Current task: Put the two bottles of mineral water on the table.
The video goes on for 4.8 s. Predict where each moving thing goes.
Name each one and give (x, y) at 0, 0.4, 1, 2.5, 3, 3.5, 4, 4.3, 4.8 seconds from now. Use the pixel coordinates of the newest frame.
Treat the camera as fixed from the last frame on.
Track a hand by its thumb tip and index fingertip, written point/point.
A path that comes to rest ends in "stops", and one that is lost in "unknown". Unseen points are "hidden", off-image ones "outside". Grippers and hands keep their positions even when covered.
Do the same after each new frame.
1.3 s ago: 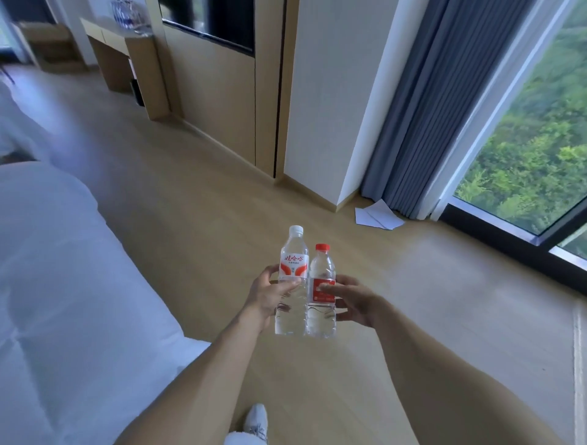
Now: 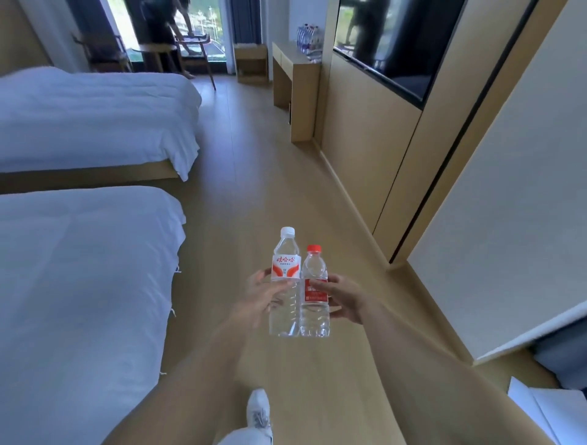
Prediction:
white-capped water bottle with red and white label: (285, 283) (269, 204) (264, 146) (245, 79) (242, 65) (246, 59) (249, 48) (255, 46) (268, 37)
small red-capped water bottle with red label: (315, 292) (291, 210) (281, 151) (255, 81) (250, 68) (254, 61) (255, 50) (260, 48) (272, 39)
left hand: (295, 286)/(285, 274) (275, 204)/(270, 203) (269, 146)/(263, 140) (248, 77)/(244, 76) (244, 63)/(240, 64) (248, 56)/(245, 57) (250, 46)/(249, 47) (256, 44)/(255, 45) (269, 36)/(269, 36)
right hand: (307, 283)/(310, 282) (285, 203)/(289, 206) (276, 144)/(278, 148) (252, 76)/(255, 81) (248, 64)/(249, 69) (251, 57)/(253, 61) (254, 46)/(256, 51) (259, 44)/(261, 50) (271, 35)/(273, 40)

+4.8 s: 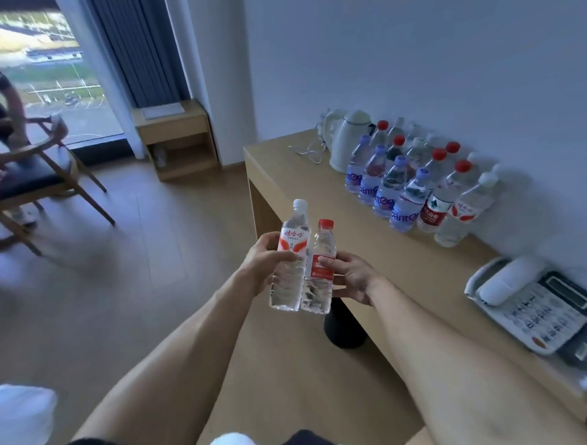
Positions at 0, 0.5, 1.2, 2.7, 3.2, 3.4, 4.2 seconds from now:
white-capped water bottle with red and white label: (291, 257) (377, 218) (415, 222) (429, 203) stops
small red-capped water bottle with red label: (320, 268) (395, 237) (434, 246) (441, 225) (448, 223) stops
left hand: (300, 258)/(289, 238) (376, 226)/(378, 209) (408, 237)/(420, 210) (448, 186)/(465, 177) (451, 186)/(464, 177) (451, 186)/(465, 176) (449, 181)/(462, 167)
right hand: (318, 261)/(317, 259) (391, 232)/(400, 230) (420, 250)/(446, 240) (453, 223)/(462, 215) (460, 216)/(469, 209) (461, 215)/(471, 209) (469, 216)/(478, 208)

